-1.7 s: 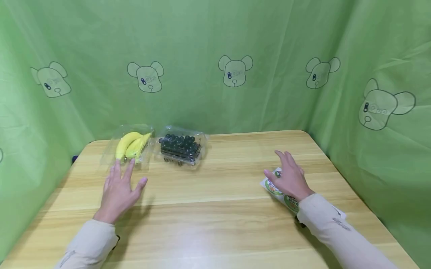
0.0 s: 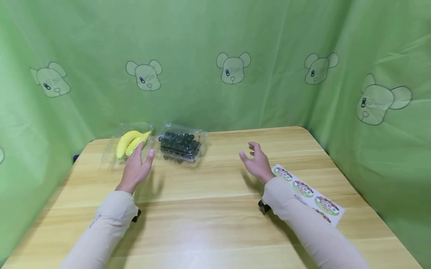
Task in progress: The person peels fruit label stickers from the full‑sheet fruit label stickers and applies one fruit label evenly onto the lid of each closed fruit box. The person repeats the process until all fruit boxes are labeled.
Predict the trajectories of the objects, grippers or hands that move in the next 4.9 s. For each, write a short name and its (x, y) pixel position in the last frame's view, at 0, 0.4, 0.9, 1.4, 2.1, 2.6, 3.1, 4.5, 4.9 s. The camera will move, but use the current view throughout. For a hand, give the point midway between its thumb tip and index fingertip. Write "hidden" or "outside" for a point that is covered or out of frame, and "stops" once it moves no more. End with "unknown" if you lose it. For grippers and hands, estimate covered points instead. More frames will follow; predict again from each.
right hand: (255, 147) (250, 145) (244, 146) (241, 146) (232, 146) (228, 146) (224, 145) (215, 145) (214, 146)

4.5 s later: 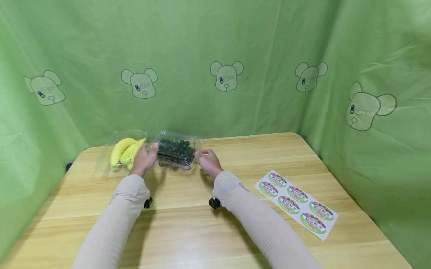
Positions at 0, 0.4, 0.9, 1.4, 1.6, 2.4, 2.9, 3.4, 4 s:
left hand: (162, 143) (163, 143) (165, 143) (165, 148) (167, 151) (167, 153) (165, 153) (168, 155) (170, 154)

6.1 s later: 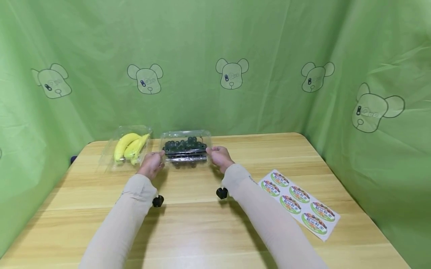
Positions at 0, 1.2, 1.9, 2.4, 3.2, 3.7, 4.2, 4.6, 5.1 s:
clear plastic box of dark grapes: (186, 147) (188, 148) (189, 148) (190, 150) (190, 150) (191, 150) (193, 152) stops
left hand: (174, 152) (177, 153) (178, 154) (178, 156) stops
right hand: (220, 148) (222, 149) (223, 150) (224, 151) (226, 152) (227, 152) stops

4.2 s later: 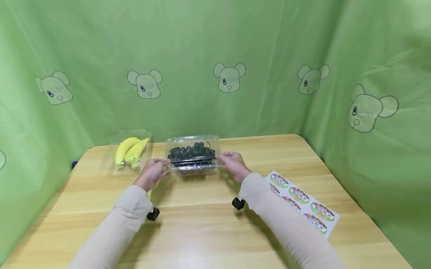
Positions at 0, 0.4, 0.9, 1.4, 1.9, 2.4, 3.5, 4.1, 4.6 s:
clear plastic box of dark grapes: (193, 155) (192, 155) (193, 155) (193, 157) (194, 159) (195, 160) (197, 164) (199, 167) (200, 168)
left hand: (181, 160) (179, 161) (179, 161) (179, 164) (180, 166) (181, 168) (184, 171) (185, 174) (185, 177)
right hand: (228, 155) (227, 155) (228, 156) (229, 158) (231, 160) (232, 161) (236, 165) (238, 168) (239, 169)

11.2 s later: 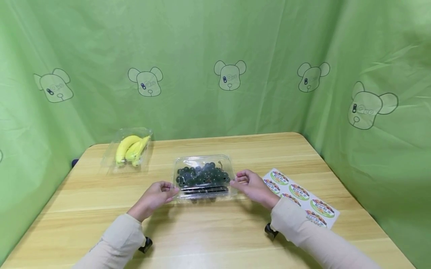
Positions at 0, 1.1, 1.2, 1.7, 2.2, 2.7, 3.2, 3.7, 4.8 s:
sheet of fruit label stickers: (295, 197) (295, 197) (295, 197) (295, 194) (294, 188) (277, 172) stops
left hand: (188, 188) (188, 187) (188, 187) (188, 187) (188, 187) (188, 187) (188, 187) (187, 181) (194, 163)
right hand: (244, 178) (260, 176) (262, 178) (272, 185) (274, 188) (269, 183) (272, 183) (271, 182) (270, 179)

